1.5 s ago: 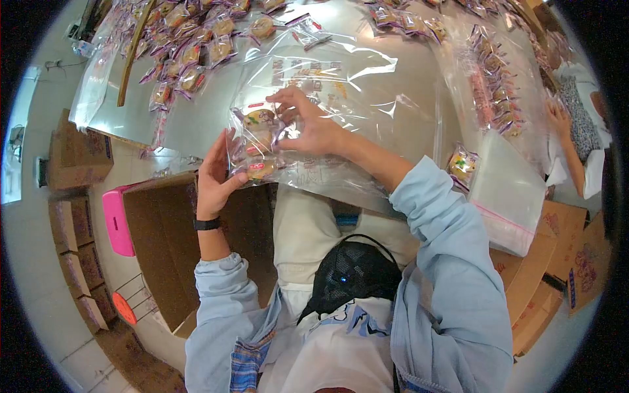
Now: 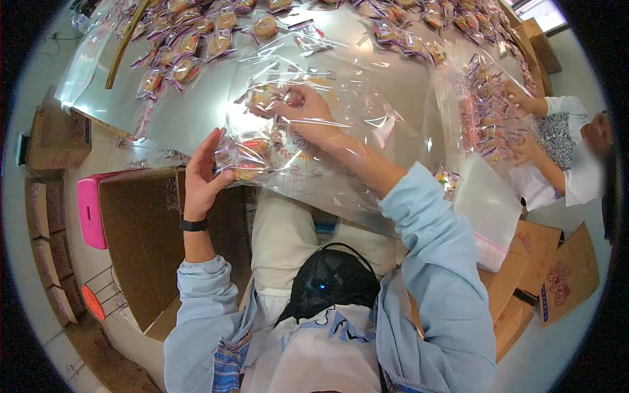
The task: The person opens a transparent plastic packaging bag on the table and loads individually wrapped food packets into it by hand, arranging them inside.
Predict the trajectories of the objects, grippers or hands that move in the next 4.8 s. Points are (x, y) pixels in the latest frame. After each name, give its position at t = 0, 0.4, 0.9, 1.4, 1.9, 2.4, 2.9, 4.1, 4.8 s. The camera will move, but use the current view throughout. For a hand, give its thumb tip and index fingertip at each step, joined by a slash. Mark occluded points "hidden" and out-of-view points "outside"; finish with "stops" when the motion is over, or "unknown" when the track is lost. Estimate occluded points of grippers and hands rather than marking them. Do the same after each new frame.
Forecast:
purple-edged wrapped pastry: (265, 99) (263, 110) (254, 119) stops
purple-edged wrapped pastry: (447, 183) (447, 183) (447, 183) (447, 183) (441, 186) (449, 179) (449, 185) (479, 225) (434, 187)
purple-edged wrapped pastry: hidden hidden hidden hidden hidden hidden (126, 54) (454, 185) hidden
purple-edged wrapped pastry: hidden hidden hidden hidden hidden hidden (127, 42) (444, 145) (441, 138)
left hand: (234, 173)/(215, 132) (236, 171)/(217, 132) (236, 174)/(215, 131) (193, 174)/(179, 153) (196, 64)/(165, 45) (187, 59)/(172, 43) (118, 47)/(122, 42) (465, 194)/(451, 151) (373, 182)/(378, 155)
right hand: (270, 108)/(282, 100) (276, 118)/(276, 94) (273, 128)/(267, 97) (367, 146)/(364, 135) (432, 182)/(437, 175) (432, 189)/(432, 184) (440, 194)/(441, 188) (465, 222)/(483, 211) (420, 200)/(445, 171)

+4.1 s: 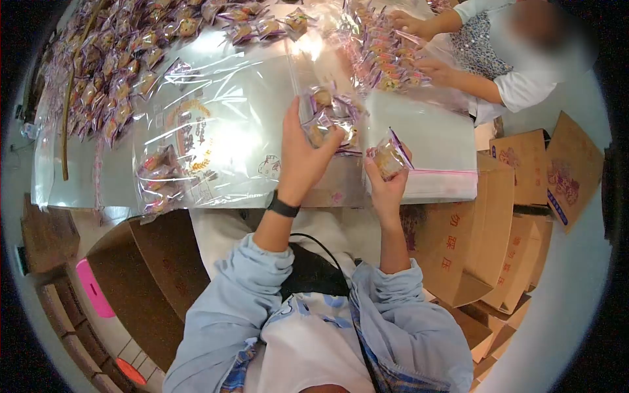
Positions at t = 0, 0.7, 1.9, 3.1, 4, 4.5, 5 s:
transparent printed plastic bag: (241, 133) (228, 141) (208, 141) (208, 131) (198, 140) (204, 145) (208, 148)
purple-edged wrapped pastry: (162, 199) (162, 199) (162, 199) (159, 206) (159, 209) (157, 218) (152, 222)
purple-edged wrapped pastry: (159, 180) (159, 180) (159, 180) (159, 180) (159, 180) (159, 180) (147, 201)
purple-edged wrapped pastry: (389, 157) (284, 145) (156, 123) (135, 158) (133, 159) (130, 166) (130, 166)
purple-edged wrapped pastry: (322, 131) hidden hidden hidden hidden hidden (296, 142)
purple-edged wrapped pastry: (343, 133) (328, 142) stops
left hand: (339, 134)/(303, 102) (236, 166)/(226, 143) (218, 161)/(211, 155) (150, 218)/(137, 216) (148, 221)/(132, 220) (144, 233)/(131, 228) (142, 234)/(128, 234)
right hand: (367, 160)/(389, 140) (285, 161)/(295, 123) (158, 134)/(159, 101) (153, 168)/(154, 144) (141, 154)/(130, 144) (155, 164)/(144, 148) (149, 202)/(139, 189)

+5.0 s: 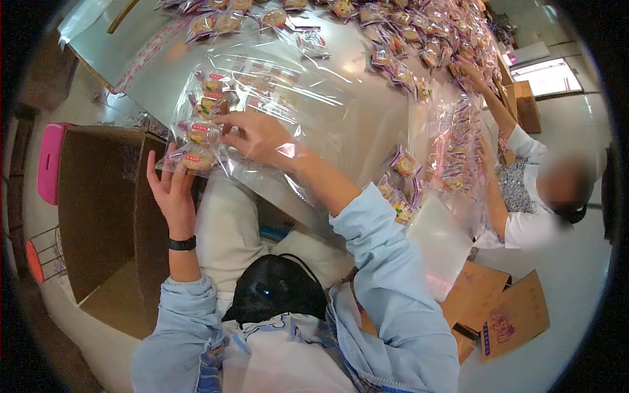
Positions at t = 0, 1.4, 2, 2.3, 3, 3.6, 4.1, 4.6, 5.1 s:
transparent printed plastic bag: (295, 133) (287, 143) (281, 144) (281, 133) (287, 142) (300, 147) stops
purple-edged wrapped pastry: (197, 160) (183, 158) (182, 159) (184, 155) (183, 135) (189, 134) stops
purple-edged wrapped pastry: (203, 133) (198, 135) (203, 113) stops
purple-edged wrapped pastry: (209, 105) (209, 105) (199, 109) (200, 107) (219, 90) stops
purple-edged wrapped pastry: (215, 84) (215, 84) (212, 91) (212, 89) (231, 76) stops
purple-edged wrapped pastry: (392, 192) (392, 192) (392, 192) (392, 192) (392, 192) (402, 188) (437, 204) (354, 209) (348, 217)
purple-edged wrapped pastry: hidden hidden hidden hidden hidden hidden (454, 207) (411, 233) (385, 227)
left hand: (179, 165)/(156, 150) (170, 167)/(181, 152) (171, 165)/(183, 149) (173, 163)/(185, 148) (173, 145)/(176, 133) (168, 167)/(171, 158) (224, 185)/(219, 182) (357, 221)/(352, 197) (343, 227)/(339, 197)
right hand: (221, 142)/(215, 118) (240, 150)/(241, 130) (216, 126)/(220, 103) (219, 124)/(219, 102) (396, 170)/(411, 155) (383, 200)/(412, 171) (446, 206)/(455, 198) (424, 248)/(413, 200) (407, 235)/(392, 210)

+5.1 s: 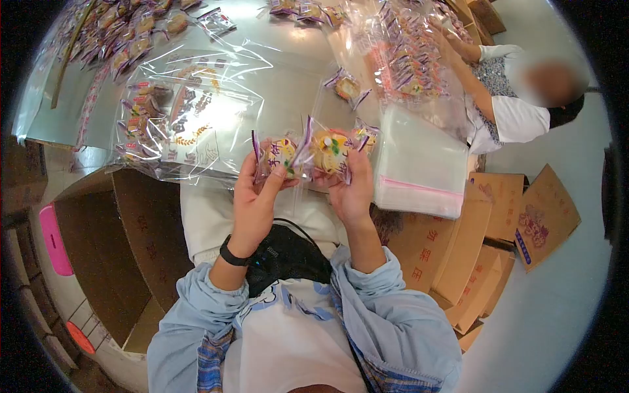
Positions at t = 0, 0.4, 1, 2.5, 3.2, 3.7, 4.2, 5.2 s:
transparent printed plastic bag: (226, 118) (226, 118) (226, 118) (202, 115) (196, 123) (214, 104) (214, 106) (218, 109)
purple-edged wrapped pastry: (281, 155) (277, 164) (298, 183) (248, 152) (187, 81) (169, 55) (141, 76) (186, 48)
purple-edged wrapped pastry: (332, 151) (332, 165) (306, 194) (259, 159) (197, 69) (174, 44) (145, 63) (193, 32)
left hand: (283, 169)/(271, 142) (280, 180)/(267, 149) (296, 202)/(288, 159) (207, 144)/(201, 136) (212, 155)/(206, 143) (104, 94)/(108, 83) (117, 85)/(126, 71) (136, 69)/(139, 56)
right hand: (360, 148)/(334, 131) (322, 183)/(329, 149) (304, 211)/(312, 171) (237, 158)/(221, 142) (169, 94)/(187, 67) (158, 70)/(175, 47) (141, 83)/(140, 60) (161, 126)/(164, 113)

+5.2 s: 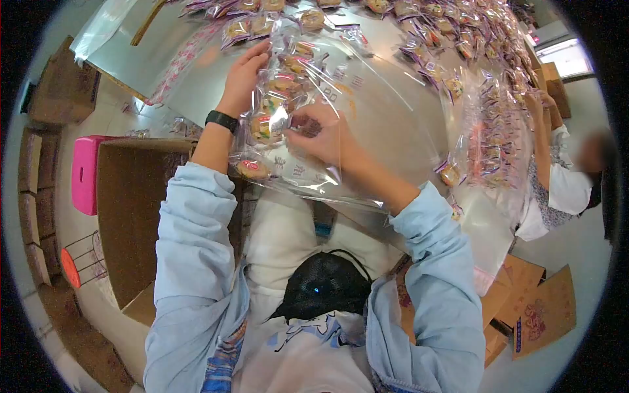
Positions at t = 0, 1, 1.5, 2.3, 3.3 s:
transparent printed plastic bag: (329, 133) (351, 130) stops
purple-edged wrapped pastry: (265, 128) (283, 122) (278, 114) (281, 122) (270, 116)
purple-edged wrapped pastry: (274, 103) (297, 91) stops
left hand: (264, 55)/(267, 42) (286, 51)/(290, 40) (284, 51)/(289, 40) (283, 51)/(289, 40) (278, 49)/(285, 39)
right hand: (286, 136)/(291, 122) (311, 115)/(317, 95) (298, 123)/(300, 117) (296, 147)/(303, 127) (280, 132)/(293, 112)

